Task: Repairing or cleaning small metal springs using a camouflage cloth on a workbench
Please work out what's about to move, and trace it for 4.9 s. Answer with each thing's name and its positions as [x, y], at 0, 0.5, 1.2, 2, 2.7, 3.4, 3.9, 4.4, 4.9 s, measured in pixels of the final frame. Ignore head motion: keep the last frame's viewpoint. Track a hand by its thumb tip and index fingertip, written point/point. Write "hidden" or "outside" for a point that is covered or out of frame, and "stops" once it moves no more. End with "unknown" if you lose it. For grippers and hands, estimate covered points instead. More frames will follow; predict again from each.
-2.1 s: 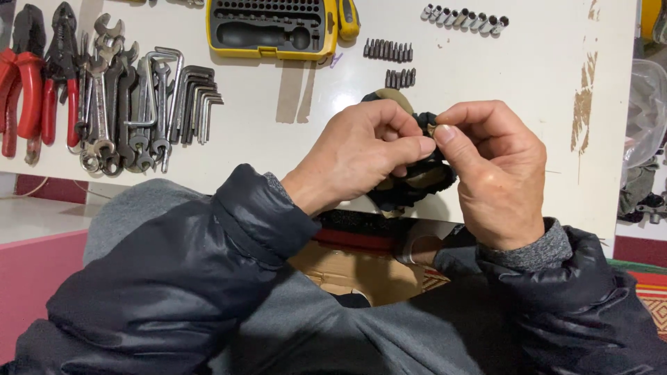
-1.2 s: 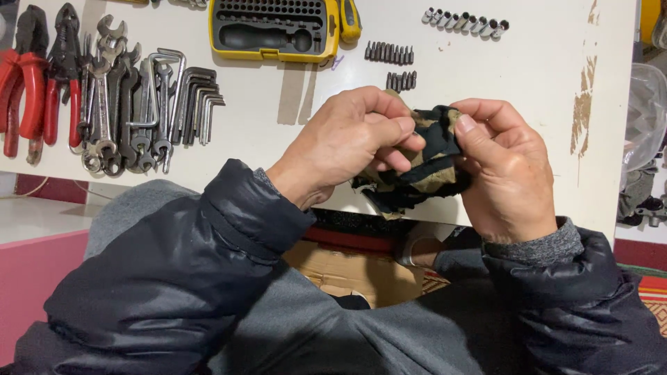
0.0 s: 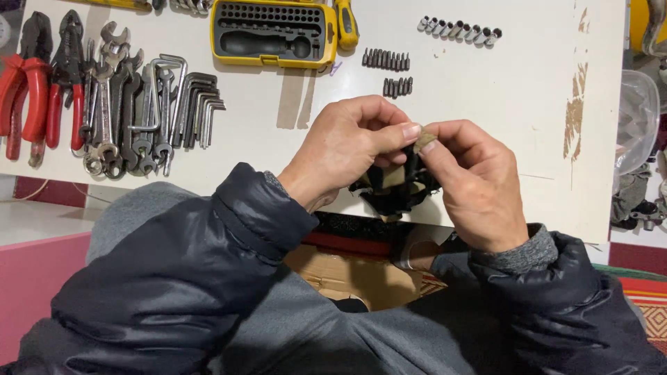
camouflage cloth: [401, 182] [422, 163] [415, 166] [434, 177] [409, 184] [431, 178] [423, 179] [412, 188] [415, 190]
left hand: [418, 130]/[410, 135] [407, 133]/[407, 137] [365, 97]/[356, 107] [432, 147]/[427, 158] [421, 134]/[414, 143] [411, 134]/[402, 144] [406, 132]/[401, 143] [406, 148]/[401, 160] [413, 154]/[406, 161]
right hand: [422, 141]/[415, 139] [475, 125]/[465, 113] [469, 177]/[470, 156] [464, 166]/[456, 115] [431, 156]/[420, 142] [468, 142]/[460, 134] [450, 141]/[441, 139] [417, 163]/[415, 161] [423, 168]/[422, 170]

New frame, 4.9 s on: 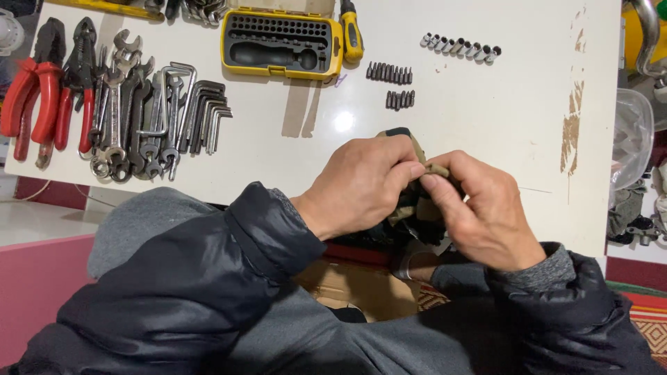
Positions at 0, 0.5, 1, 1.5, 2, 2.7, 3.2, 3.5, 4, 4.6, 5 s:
camouflage cloth: [419, 200] [419, 190] [423, 183] [437, 176] [441, 179] [431, 186] [437, 179] [434, 169] [434, 169] [430, 196] [428, 194]
left hand: [417, 165]/[411, 172] [419, 157]/[412, 170] [422, 154]/[416, 169] [419, 150]/[419, 173] [424, 156]/[424, 179] [431, 161]/[416, 173] [428, 161]/[423, 173] [426, 163]/[415, 177] [426, 160]/[416, 178] [422, 168]/[409, 176] [418, 166]/[419, 187]
right hand: [427, 179]/[425, 181] [437, 165]/[424, 143] [440, 164]/[432, 141] [470, 148]/[448, 136] [477, 138]/[460, 136] [450, 158]/[433, 140] [468, 144]/[456, 128] [441, 168]/[434, 137] [443, 165]/[432, 136] [438, 168]/[438, 152] [443, 173]/[450, 153]

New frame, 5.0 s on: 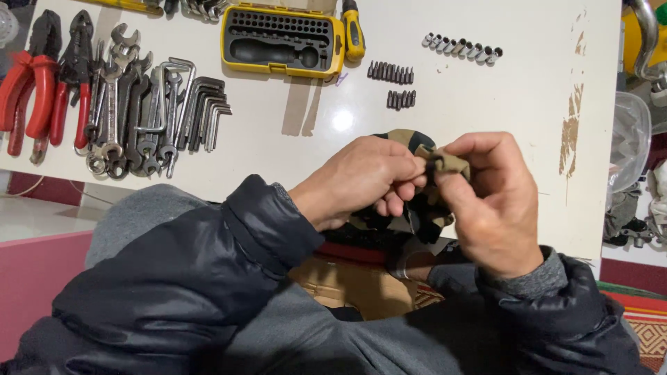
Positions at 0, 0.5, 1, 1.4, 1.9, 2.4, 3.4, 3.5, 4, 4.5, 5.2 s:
camouflage cloth: [429, 193] [420, 189] [425, 202] [413, 195] [421, 200] [415, 194] [423, 199] [423, 200] [420, 196] [426, 174] [429, 174]
left hand: [419, 164]/[420, 185] [411, 160]/[409, 166] [410, 168]/[403, 172] [411, 155]/[394, 180] [413, 165]/[405, 167] [414, 157]/[400, 174] [427, 167]/[417, 177] [417, 169]/[415, 172] [423, 160]/[409, 186] [411, 151]/[402, 169] [415, 149]/[411, 178]
right hand: [444, 172]/[452, 152] [435, 163]/[421, 149] [430, 172]/[416, 174] [431, 172]/[425, 171] [432, 164]/[424, 176] [435, 176]/[427, 169] [445, 175]/[441, 172] [444, 174]/[439, 173] [443, 180]/[438, 173] [457, 150]/[450, 130] [459, 154]/[444, 134]

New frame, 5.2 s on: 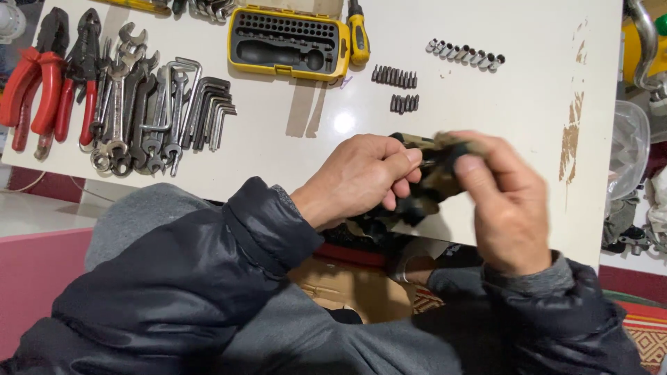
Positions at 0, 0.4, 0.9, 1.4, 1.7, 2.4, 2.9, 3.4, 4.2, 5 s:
camouflage cloth: [432, 179] [432, 189] [423, 194] [417, 188] [442, 179] [423, 187] [421, 194] [421, 195] [426, 197] [419, 196]
left hand: [419, 154]/[415, 182] [425, 157]/[419, 185] [422, 163]/[417, 176] [417, 167]/[405, 191] [419, 156]/[415, 182] [417, 154]/[413, 185] [423, 167]/[413, 188] [423, 161]/[415, 183] [421, 168]/[410, 181] [417, 163]/[407, 189]
right hand: [463, 160]/[448, 140] [450, 165]/[445, 146] [440, 168]/[435, 152] [430, 182]/[421, 152] [479, 151]/[484, 136] [439, 172]/[426, 151] [438, 170]/[431, 160] [437, 173]/[428, 160] [441, 168]/[436, 160] [439, 177]/[431, 169]

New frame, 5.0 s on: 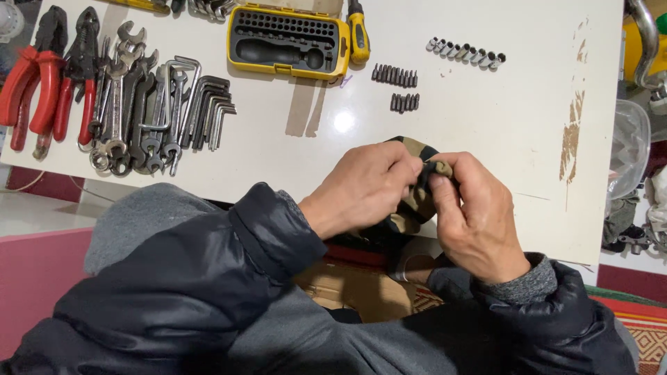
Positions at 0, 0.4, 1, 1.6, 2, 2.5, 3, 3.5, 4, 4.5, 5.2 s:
camouflage cloth: [419, 196] [421, 197] [424, 201] [418, 199] [428, 198] [427, 186] [425, 198] [433, 191] [426, 196] [426, 198] [425, 186]
left hand: [417, 162]/[407, 189] [416, 171]/[408, 174] [422, 171]/[418, 169] [419, 164]/[419, 185] [422, 163]/[421, 170] [414, 152]/[416, 180] [420, 164]/[416, 177] [421, 167]/[420, 188] [418, 177]/[414, 178] [428, 167]/[406, 185] [418, 162]/[408, 167]
right hand: [439, 177]/[431, 168] [436, 177]/[430, 182] [444, 176]/[439, 179] [442, 178]/[433, 178] [438, 179]/[430, 182] [448, 167]/[435, 158] [435, 173]/[425, 171] [449, 163]/[445, 168] [434, 167]/[435, 185] [442, 169]/[440, 179] [445, 168]/[438, 152]

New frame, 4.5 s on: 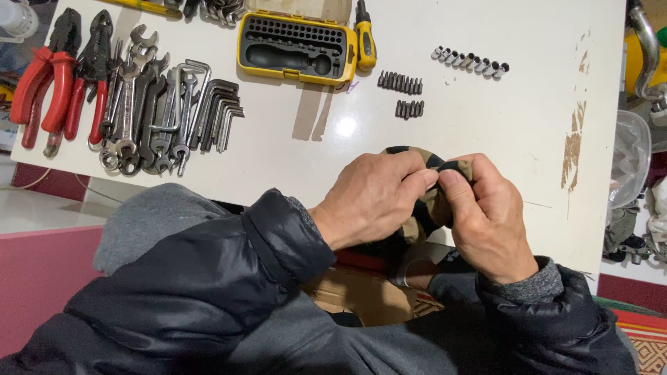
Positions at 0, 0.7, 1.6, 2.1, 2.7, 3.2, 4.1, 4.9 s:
camouflage cloth: [429, 203] [429, 191] [435, 201] [438, 198] [435, 201] [428, 196] [434, 203] [429, 187]
left hand: [432, 172]/[410, 190] [423, 168]/[413, 172] [427, 180]/[427, 179] [436, 175]/[428, 194] [437, 171]/[427, 189] [429, 170]/[425, 178] [433, 172]/[423, 196] [425, 158]/[417, 180]
right hand: [446, 175]/[444, 184] [449, 174]/[443, 158] [454, 179]/[458, 166] [456, 180]/[460, 166] [456, 176]/[464, 162] [448, 174]/[450, 158] [456, 182]/[460, 164] [447, 175]/[449, 152]

